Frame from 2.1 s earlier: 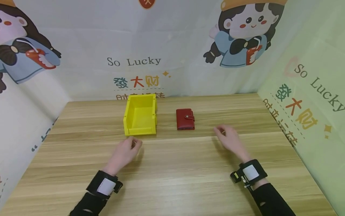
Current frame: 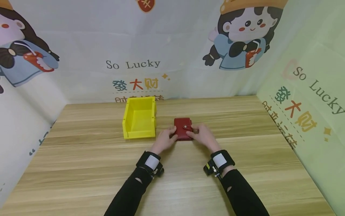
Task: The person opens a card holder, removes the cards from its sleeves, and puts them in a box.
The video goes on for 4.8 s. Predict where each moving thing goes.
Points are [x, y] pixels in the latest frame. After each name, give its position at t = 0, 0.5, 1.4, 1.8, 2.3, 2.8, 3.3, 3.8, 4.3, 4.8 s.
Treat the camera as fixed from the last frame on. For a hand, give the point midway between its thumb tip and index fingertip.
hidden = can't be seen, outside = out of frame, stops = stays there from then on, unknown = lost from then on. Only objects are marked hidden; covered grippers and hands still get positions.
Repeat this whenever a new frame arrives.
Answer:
red card holder: [183, 129] [182, 137] [181, 152] [180, 156] [179, 157] stops
left hand: [173, 129] [172, 137] [166, 147] [167, 145] [168, 147] stops
right hand: [183, 127] [180, 136] [180, 149] [179, 155] [178, 151] [175, 153] [175, 156] [176, 154] stops

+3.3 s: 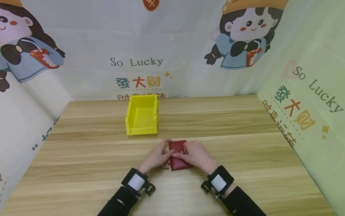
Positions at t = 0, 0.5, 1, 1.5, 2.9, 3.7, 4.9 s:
left hand: [170, 144] [171, 143] [172, 144] [171, 144] [172, 144] [173, 143] [176, 140]
right hand: [176, 152] [177, 151] [178, 150] [178, 149] [195, 148] [190, 149] [182, 148]

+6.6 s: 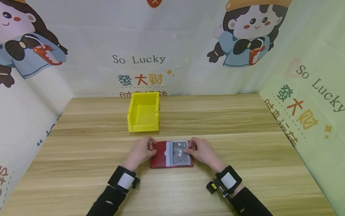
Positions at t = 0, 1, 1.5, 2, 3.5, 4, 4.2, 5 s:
black VIP card: [180, 154] [180, 154] [180, 154] [180, 155] [170, 155] [161, 150] [157, 144] [147, 115]
left hand: [154, 145] [167, 146] [167, 147] [167, 148] [161, 147] [153, 144] [149, 138] [140, 112]

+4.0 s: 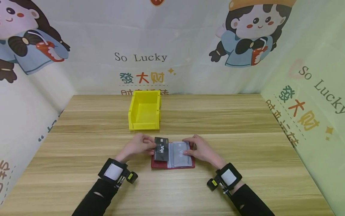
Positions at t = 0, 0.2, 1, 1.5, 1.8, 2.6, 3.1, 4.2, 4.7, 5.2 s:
black VIP card: [161, 149] [157, 142] [148, 113] [149, 109] [151, 113] [151, 116] stops
left hand: [154, 142] [150, 136] [141, 110] [143, 108] [146, 111] [150, 117] [149, 117] [165, 153] [161, 154] [160, 152]
right hand: [179, 144] [179, 144] [179, 144] [179, 144] [179, 145] [179, 144] [179, 144] [177, 145] [180, 147] [170, 146]

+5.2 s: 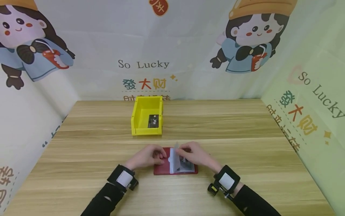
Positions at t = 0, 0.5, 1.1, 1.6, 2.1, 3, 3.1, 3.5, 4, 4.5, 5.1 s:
black VIP card: [185, 162] [185, 162] [185, 162] [185, 162] [185, 162] [184, 159] [184, 159] [184, 159] [183, 159] [181, 159] [177, 159]
left hand: [162, 157] [159, 150] [159, 153] [158, 151] [169, 151] [172, 151] [172, 151] [173, 151] [172, 152] [170, 152] [168, 153]
right hand: [173, 151] [169, 155] [171, 155] [181, 150] stops

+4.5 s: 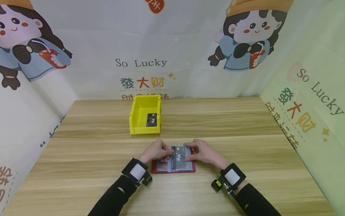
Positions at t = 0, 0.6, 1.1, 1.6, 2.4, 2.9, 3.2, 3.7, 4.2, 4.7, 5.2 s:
black VIP card: [179, 158] [175, 157] [169, 156] [162, 149] [152, 126] [148, 116] [149, 116] [152, 119] stops
left hand: [168, 151] [167, 152] [162, 149] [155, 141] [144, 123] [140, 113] [142, 111] [147, 116] [148, 120] [148, 123] [153, 124]

